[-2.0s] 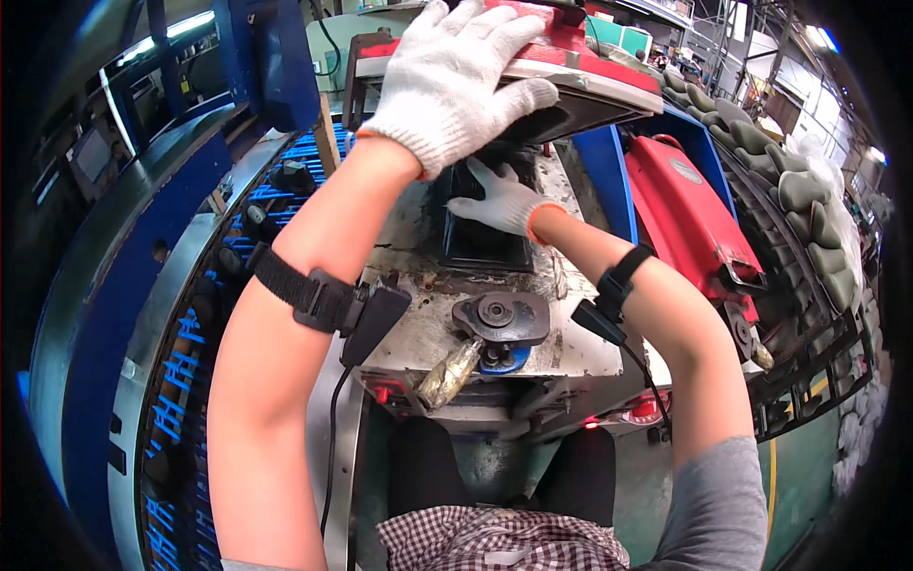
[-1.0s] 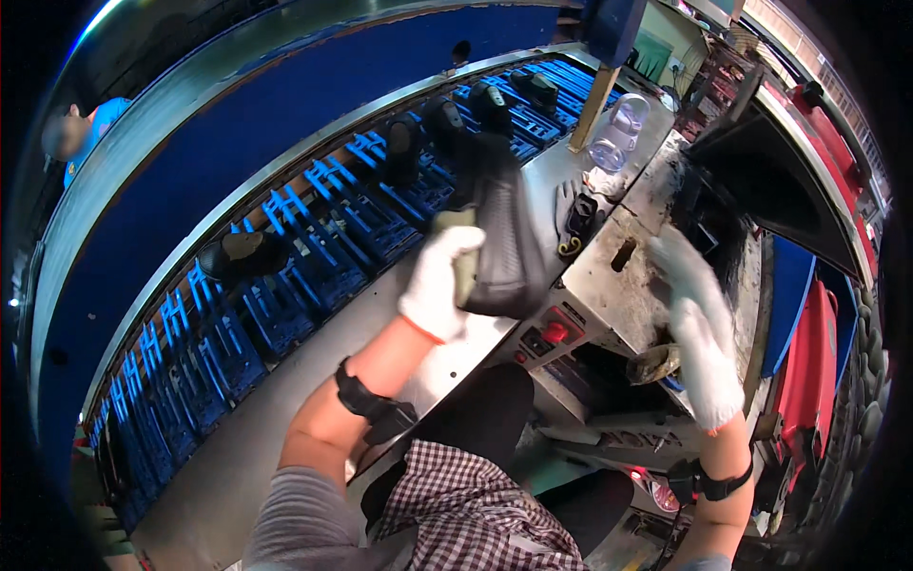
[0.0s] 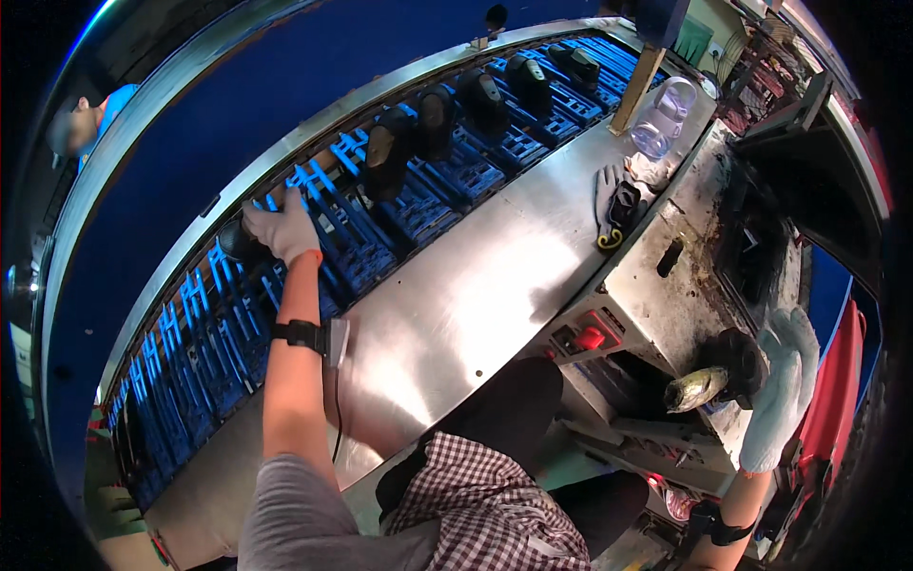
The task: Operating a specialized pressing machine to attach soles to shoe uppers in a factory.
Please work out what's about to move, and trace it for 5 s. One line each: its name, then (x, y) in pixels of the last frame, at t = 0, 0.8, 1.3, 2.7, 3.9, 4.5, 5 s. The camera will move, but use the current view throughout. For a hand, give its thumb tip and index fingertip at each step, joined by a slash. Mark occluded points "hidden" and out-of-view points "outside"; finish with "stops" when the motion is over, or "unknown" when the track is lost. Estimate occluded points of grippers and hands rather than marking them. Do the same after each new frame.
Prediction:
red press lid with black handle: (835, 178) (835, 178) (835, 178) (786, 257) (780, 259) (764, 243) (764, 243)
cam latch with tape-wrapped lever: (716, 380) (716, 380) (716, 380) (704, 365) (742, 395) stops
cam latch with tape-wrapped lever: (792, 531) (792, 531) (792, 531) (792, 531) (786, 520) (773, 529) (773, 534)
black shoe on a last: (254, 236) (364, 235) (781, 300) hidden hidden hidden hidden
left hand: (289, 188)/(245, 206) (315, 239)/(347, 228) (740, 268)/(746, 246) (834, 309)/(815, 287) (803, 314)/(799, 292) (795, 468)/(818, 447) unknown
right hand: (798, 353)/(793, 316) (762, 351)/(757, 308) (798, 286)/(781, 233) (695, 403)/(659, 377) (799, 511)/(798, 511) (756, 531)/(773, 524) (819, 444)/(834, 430)

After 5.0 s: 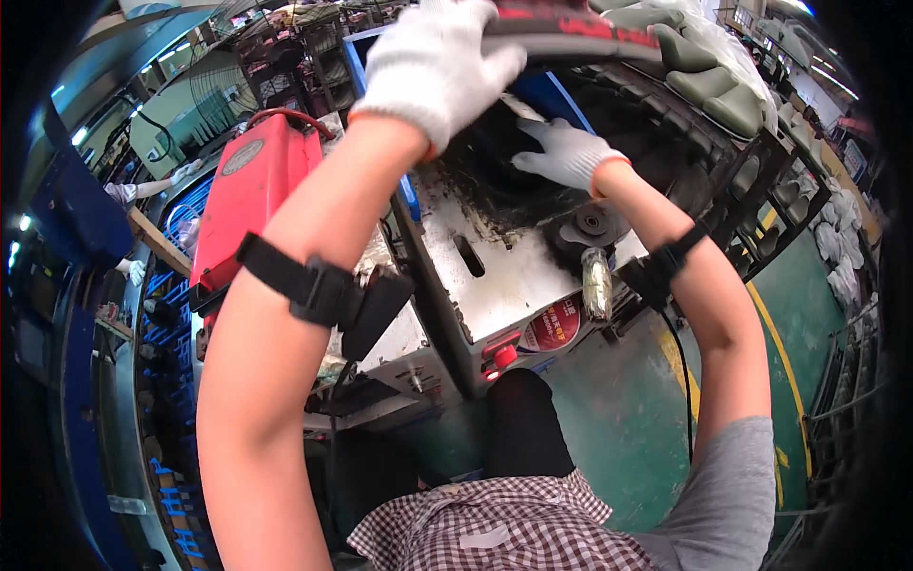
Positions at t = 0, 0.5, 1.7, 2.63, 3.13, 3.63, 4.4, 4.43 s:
red press lid with black handle: (549, 31) (553, 6) (476, 36) stops
black shoe on a last: (506, 154) (508, 135) (364, 466) (249, 476) (184, 490) (173, 480) stops
left hand: (515, 56)/(487, 4) outside (298, 481)/(267, 442) (233, 521)/(246, 475) (185, 487)/(179, 485) (180, 498)/(173, 512) outside outside
right hand: (518, 157)/(525, 120) (518, 107)/(521, 121) (453, 451)/(409, 434) (279, 484)/(268, 455) (333, 494)/(312, 469) (333, 472)/(321, 455) (328, 470)/(334, 449) (327, 471)/(333, 450)

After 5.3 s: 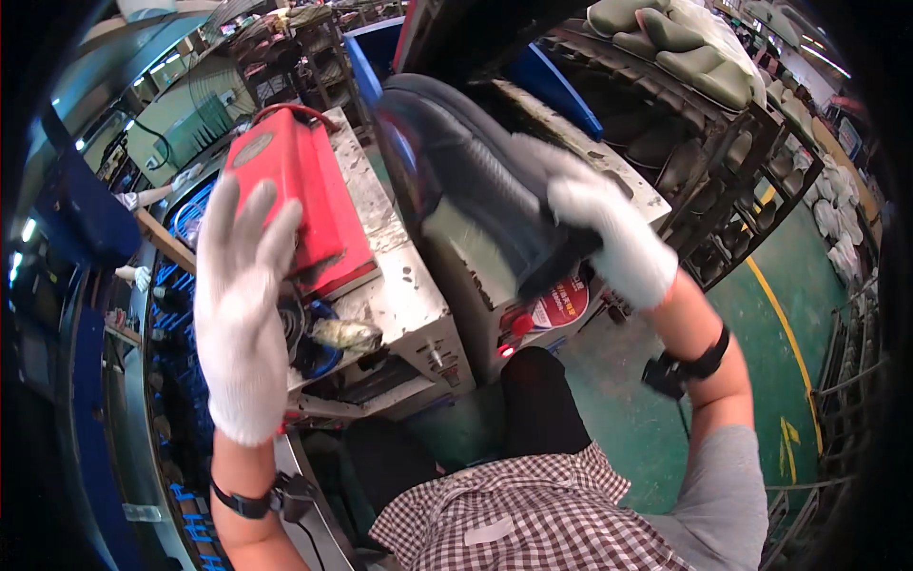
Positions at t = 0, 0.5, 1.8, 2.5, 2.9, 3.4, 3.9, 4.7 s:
red press lid with black handle: (478, 29) (493, 17) (486, 114) (488, 105) (490, 107) stops
cam latch with tape-wrapped lever: (604, 224) (604, 224) (614, 203) (634, 203) (645, 203) stops
black shoe on a last: (478, 186) (485, 122) hidden hidden hidden hidden hidden hidden
left hand: (254, 268)/(236, 179) outside (496, 187)/(479, 134) (451, 238)/(433, 177) (304, 248)/(279, 251) (319, 243)/(287, 255) (315, 233)/(285, 254) (317, 231)/(284, 252)
right hand: (546, 192)/(510, 150) (487, 147)/(482, 109) (637, 230)/(627, 214) (561, 141)/(565, 132) (557, 133)/(563, 130) (562, 131)/(567, 130) stops

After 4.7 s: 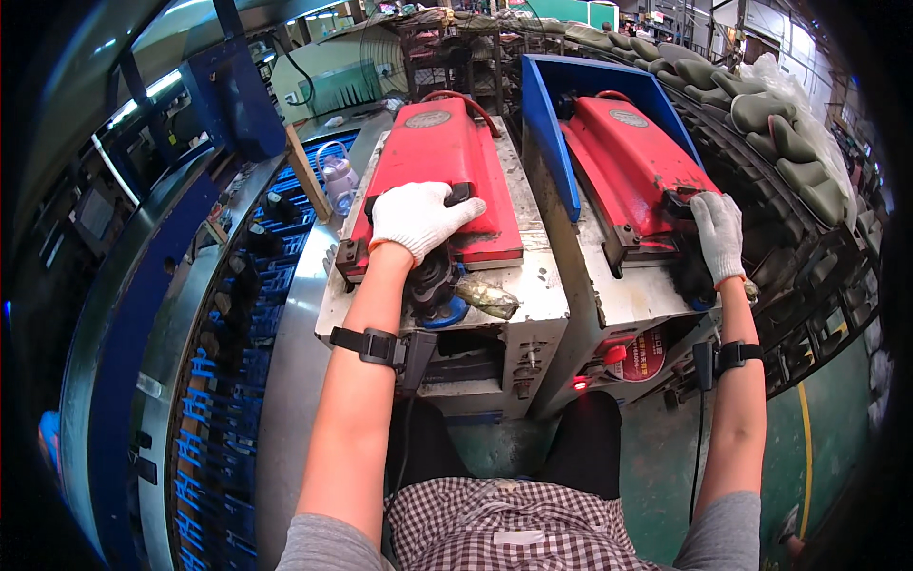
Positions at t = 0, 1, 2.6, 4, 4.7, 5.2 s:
cam latch with tape-wrapped lever: (459, 287) (459, 287) (459, 287) (459, 287) (459, 287) (430, 310)
right hand: (696, 204)/(696, 201) (697, 203)/(699, 200) (698, 203)/(699, 200) (700, 204)/(699, 201) (585, 232)/(579, 217) (409, 352)/(418, 297)

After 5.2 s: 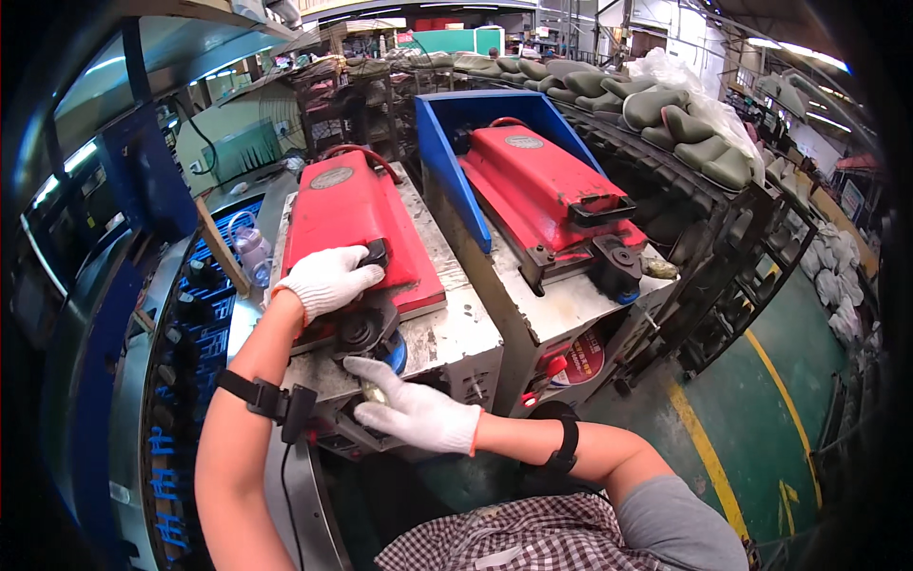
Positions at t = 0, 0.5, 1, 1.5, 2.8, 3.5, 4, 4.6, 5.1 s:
red press lid with black handle: (354, 228) (348, 229) (336, 120) (328, 133) (328, 133) (328, 133) (328, 133) (328, 133) (346, 130)
cam latch with tape-wrapped lever: (369, 368) (342, 367) stops
black shoe on a last: hidden hidden (352, 250) (365, 246) (172, 447) stops
black shoe on a last: hidden hidden hidden hidden (183, 564) (189, 565) (204, 416) (348, 237) (341, 251)
left hand: (379, 270)/(361, 276) (354, 241)/(344, 221) (299, 146)/(284, 95) (237, 297)/(222, 269) (169, 483)/(158, 502) outside/(186, 566) (194, 471)/(197, 418) (185, 271)/(155, 235) (294, 66)/(285, 45)
right hand: (360, 412)/(354, 357) (337, 411)/(321, 386) (331, 263)/(348, 220) (341, 221)/(344, 220) (378, 266)/(368, 249) (398, 267)/(386, 250) (262, 401)/(244, 347) (327, 239)/(339, 210) (342, 254)/(349, 225)

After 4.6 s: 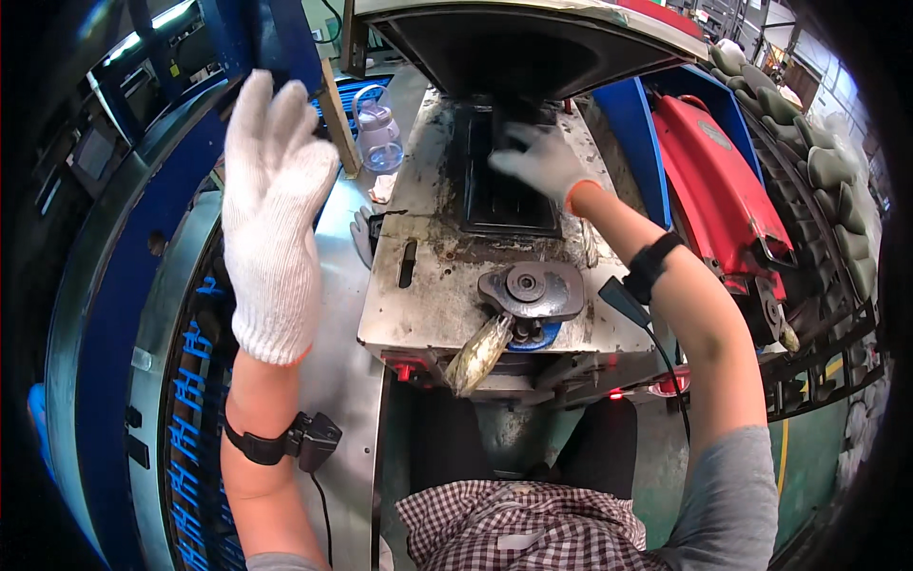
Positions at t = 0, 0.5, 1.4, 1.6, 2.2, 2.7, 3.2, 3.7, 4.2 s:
red press lid with black handle: (531, 36) (555, 36) (519, 145) (511, 143) (522, 147) (515, 153) stops
red press lid with black handle: (720, 193) (720, 193) (720, 193) (720, 193) (720, 193) (725, 195) (773, 120) (752, 98) (752, 98)
cam latch with tape-wrapped lever: (502, 321) (502, 321) (510, 322) (528, 321) (559, 313) stops
cam latch with tape-wrapped lever: (780, 325) (780, 325) (780, 325) (780, 325) (773, 318) (770, 338) stops
black shoe on a last: hidden hidden hidden hidden hidden hidden (707, 207) (756, 264) (604, 428)
left hand: (317, 141)/(269, 79) outside (587, 222)/(546, 206) (584, 229)/(543, 211) (595, 188)/(574, 152) (725, 284)/(741, 241) (801, 107)/(794, 75) (783, 154)/(741, 77) (628, 448)/(610, 335)
right hand: (497, 148)/(512, 120) (517, 174)/(526, 142) (510, 320)/(451, 327) (558, 301)/(513, 325) (788, 304)/(789, 298) (766, 354)/(767, 334) (709, 238)/(720, 191) (810, 293)/(777, 259) (647, 453)/(601, 417)

